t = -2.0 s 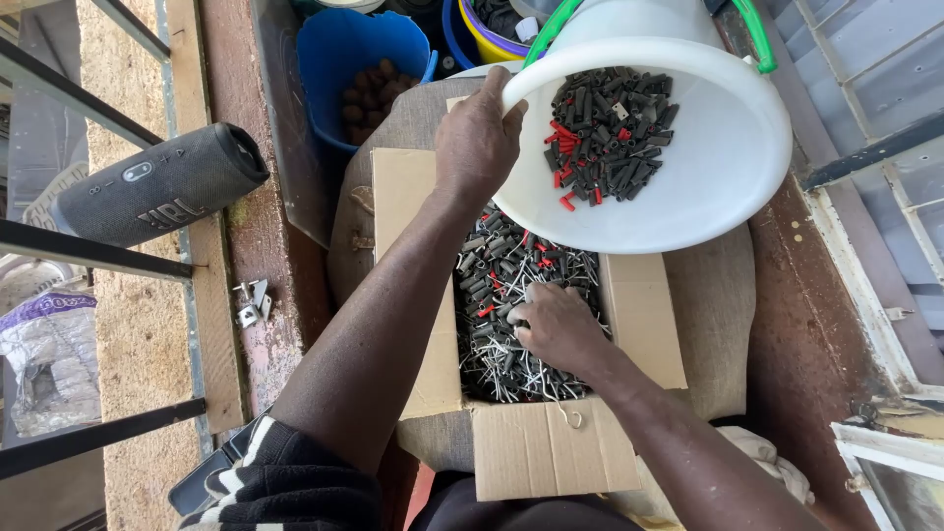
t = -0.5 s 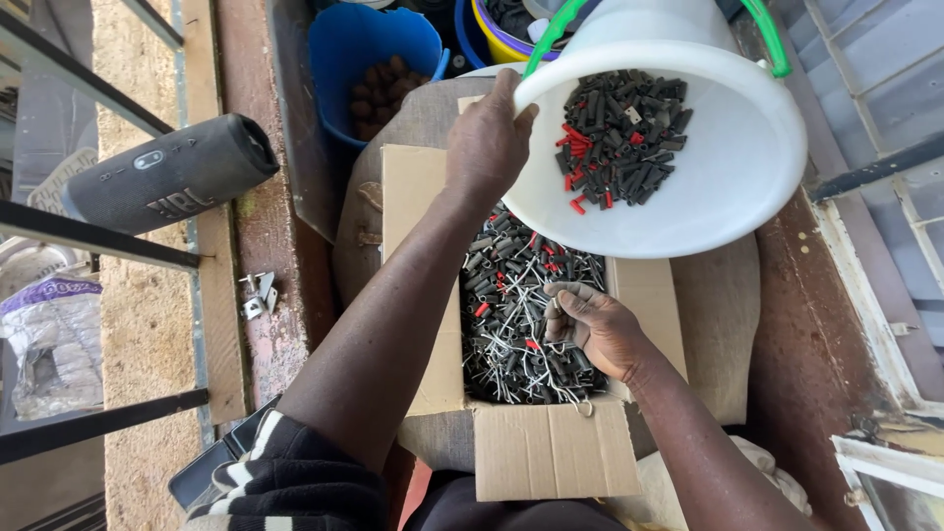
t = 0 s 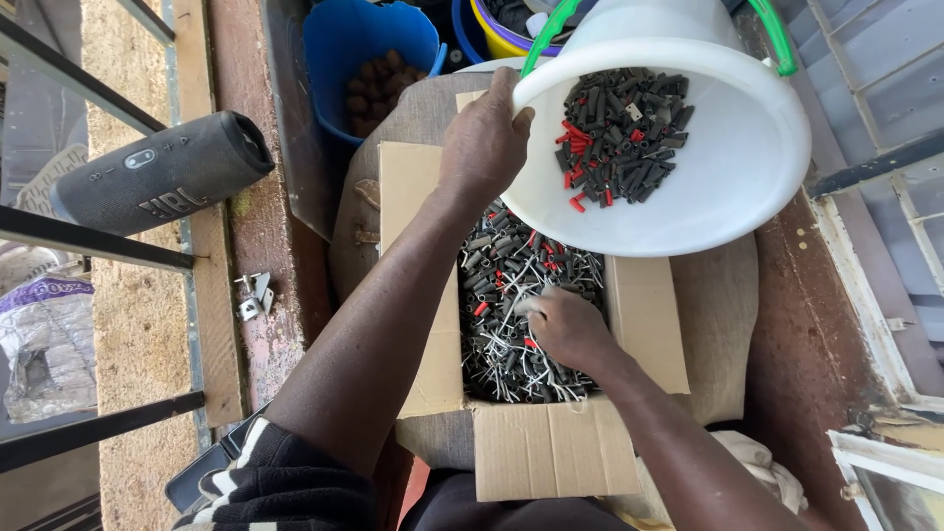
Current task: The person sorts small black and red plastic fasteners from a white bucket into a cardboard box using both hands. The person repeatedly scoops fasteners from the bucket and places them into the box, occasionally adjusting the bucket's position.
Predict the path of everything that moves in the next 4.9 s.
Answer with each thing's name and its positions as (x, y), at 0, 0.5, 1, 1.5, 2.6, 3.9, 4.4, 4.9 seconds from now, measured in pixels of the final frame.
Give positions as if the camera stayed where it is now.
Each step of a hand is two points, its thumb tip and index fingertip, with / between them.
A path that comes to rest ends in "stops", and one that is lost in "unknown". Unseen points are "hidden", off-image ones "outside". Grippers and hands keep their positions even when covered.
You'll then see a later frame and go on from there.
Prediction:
white bucket with green handle: (655, 125) (654, 124) (653, 125) (651, 126) (654, 127) (654, 126) (657, 124) (675, 121)
bent wire hook: (580, 401) hidden hidden hidden hidden hidden (617, 337) (629, 351)
left hand: (531, 111)/(519, 95) (527, 114)/(517, 98) (525, 112)/(517, 90) (525, 115)/(514, 96) (527, 114)/(515, 96) (528, 115)/(518, 98) (526, 120)/(514, 108) (541, 138)/(522, 123)
right hand: (533, 313)/(516, 314) (515, 320)/(513, 302) (563, 325)/(560, 338) (596, 315)/(576, 303) (531, 318)/(512, 322) (531, 318)/(547, 326) (524, 315)/(542, 337) (576, 289)/(569, 285)

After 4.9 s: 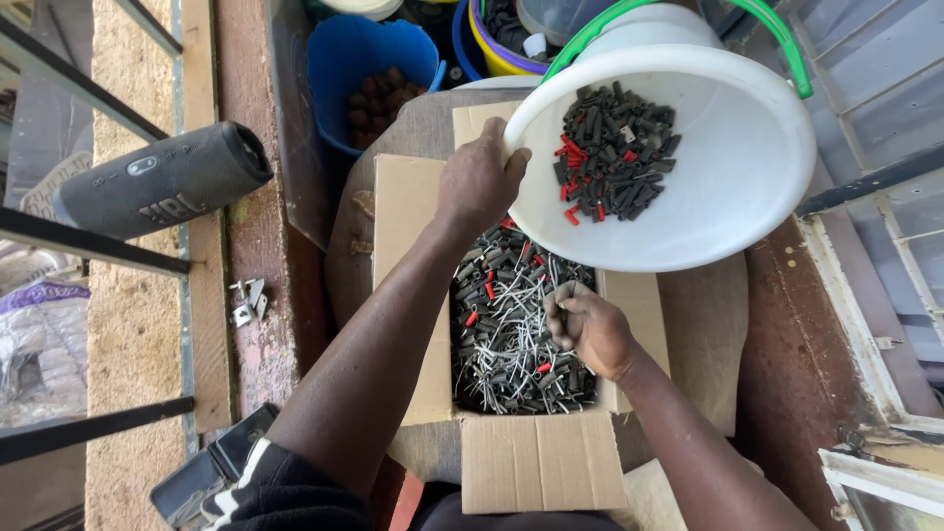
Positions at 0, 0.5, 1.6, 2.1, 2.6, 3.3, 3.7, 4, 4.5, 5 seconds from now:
white bucket with green handle: (658, 140) (642, 148) (643, 141) (639, 141) (638, 143) (637, 140) (635, 138) (633, 135) (626, 144) (631, 148)
bent wire hook: (615, 364) (628, 381) stops
left hand: (529, 154)/(512, 139) (511, 158)/(494, 150) (466, 246)/(469, 256) (472, 269)/(486, 247) (460, 293)/(478, 297) (476, 249)/(482, 256) (473, 241)/(483, 254) (479, 244)/(497, 251) (485, 269)/(485, 259) (479, 222)/(471, 229)
right hand: (565, 302)/(558, 299) (754, 235)/(781, 227) (715, 223)/(736, 238) (710, 224)/(733, 242) (710, 225)/(737, 249) (706, 224)/(731, 243) (703, 223)/(721, 235) (698, 220)/(723, 237) (703, 222)/(728, 223) (707, 225)/(737, 239)

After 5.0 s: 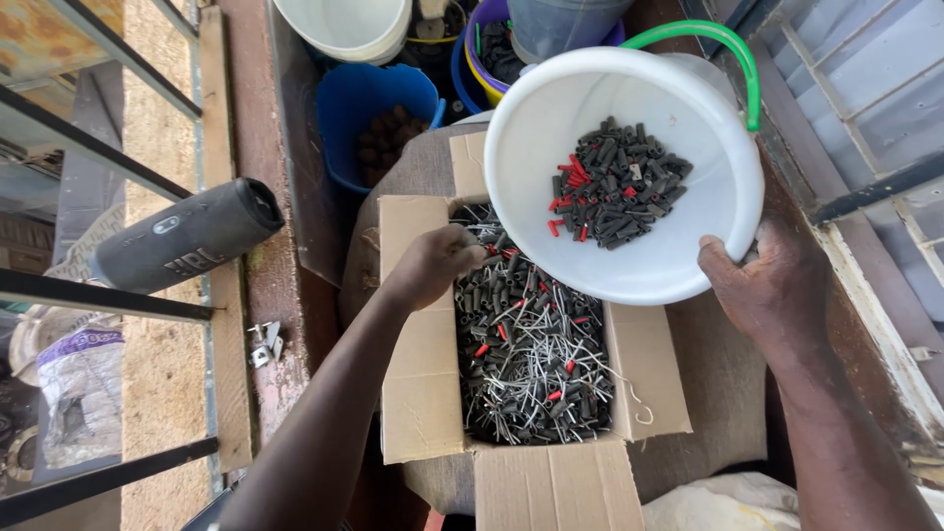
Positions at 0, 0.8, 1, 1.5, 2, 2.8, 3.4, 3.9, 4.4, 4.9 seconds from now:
white bucket with green handle: (625, 174) (626, 182) (615, 196) (603, 217) (589, 221) (584, 216) (582, 219) (587, 217) stops
pile of black and red plastic fasteners: (619, 183) (622, 180) (620, 193) (607, 221) (598, 230) stops
left hand: (482, 254)/(474, 260) (264, 390)/(276, 378) (274, 397)/(277, 384) (541, 290)/(552, 271) (543, 287)/(552, 266) (541, 326)/(538, 321) (562, 343)/(557, 341) (538, 332)/(531, 326) (613, 338)/(609, 328) (601, 311)/(614, 314)
right hand: (708, 246)/(741, 258) (708, 239)/(716, 230) (706, 261)/(731, 201) (706, 288)/(724, 278) (695, 289)/(719, 279) (692, 287)/(710, 272) (687, 288)/(708, 284) (689, 292)/(714, 292) (683, 295)/(720, 302) (684, 303)/(717, 304)

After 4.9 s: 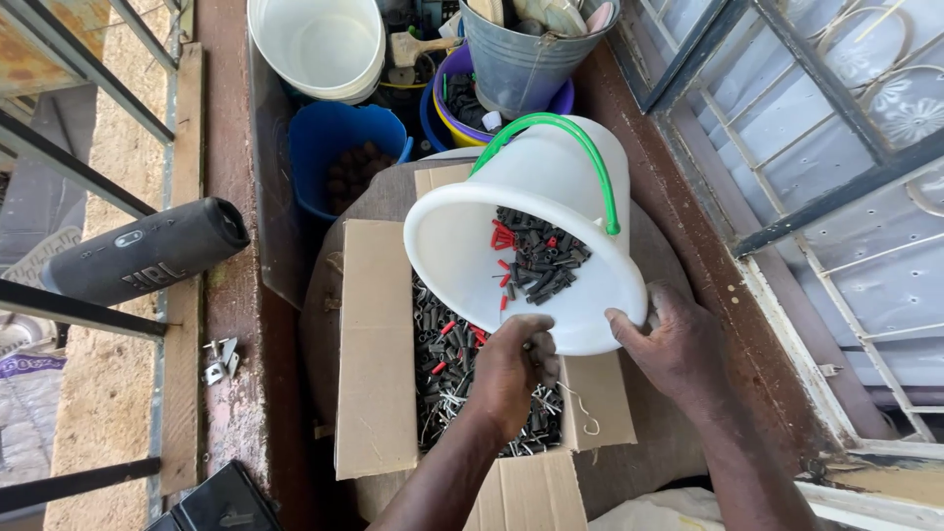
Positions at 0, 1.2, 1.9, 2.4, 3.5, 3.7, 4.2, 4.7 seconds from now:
white bucket with green handle: (531, 240) (538, 251) (538, 251) (537, 249) (571, 260) (570, 258) (572, 257) (565, 250)
pile of black and red plastic fasteners: (540, 254) (536, 276) (533, 277) (538, 278) (549, 266) stops
left hand: (539, 322)/(552, 325) (525, 325)/(533, 307) (493, 323)/(492, 309) (526, 296)/(524, 284) (220, 412)/(215, 397) (226, 411)/(213, 395) (272, 327)/(250, 297) (529, 218)/(535, 160)
right hand: (612, 316)/(640, 316) (626, 323)/(648, 323) (623, 326)/(649, 328) (622, 327)/(650, 326) (641, 324)/(654, 268) (640, 322)/(649, 288) (641, 322)/(648, 290) (641, 333)/(635, 310)

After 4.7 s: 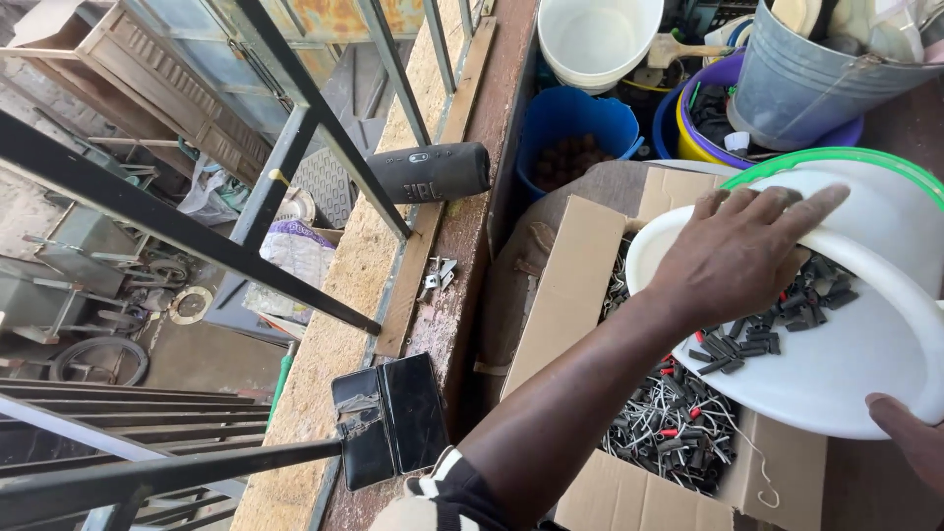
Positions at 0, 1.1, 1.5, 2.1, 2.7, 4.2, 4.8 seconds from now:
white bucket with green handle: (804, 299) (756, 302) (752, 308) (823, 315) (813, 292) (811, 296) (790, 288)
pile of black and red plastic fasteners: (782, 313) (705, 272) (696, 260) (784, 325) (785, 310) (756, 300) (738, 300)
left hand: (796, 250)/(835, 190) (813, 289)/(821, 271) (810, 274)/(808, 253) (786, 268)/(835, 238) (777, 254)/(815, 249) (726, 262)/(768, 219) (648, 286)/(635, 255)
right hand: (862, 431)/(860, 403) (460, 336)/(449, 315) (461, 333)/(463, 318) (568, 382)/(557, 375) (747, 373)/(729, 351) (739, 345)/(727, 319) (771, 299)/(772, 272)

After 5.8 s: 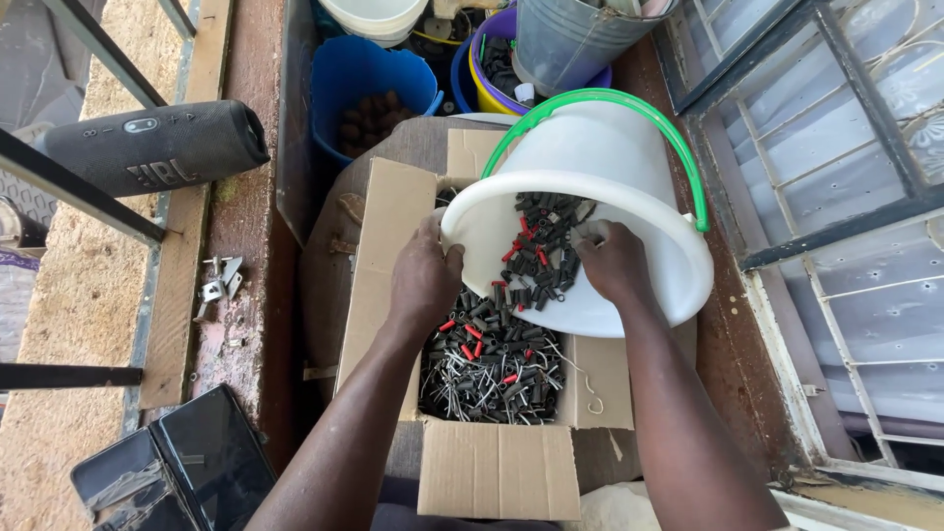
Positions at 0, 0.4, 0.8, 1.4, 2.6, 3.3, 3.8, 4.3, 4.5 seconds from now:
small square metal clip: (580, 235) (511, 274) hidden hidden hidden hidden hidden hidden hidden
left hand: (461, 249)/(445, 220) (517, 275)/(501, 261) (502, 299)/(512, 298) (500, 311)/(524, 315) (472, 335)/(484, 334) (471, 346)/(489, 346) (473, 343)/(490, 342) (467, 348)/(486, 349) (469, 349)/(485, 350)
right hand: (586, 242)/(588, 233) (533, 273)/(531, 267) (560, 219)/(563, 208) (526, 320)/(526, 307) (532, 306)/(529, 294) (521, 322)/(517, 308) (515, 325)/(526, 323) (515, 359)/(524, 364) (523, 333)/(518, 330)

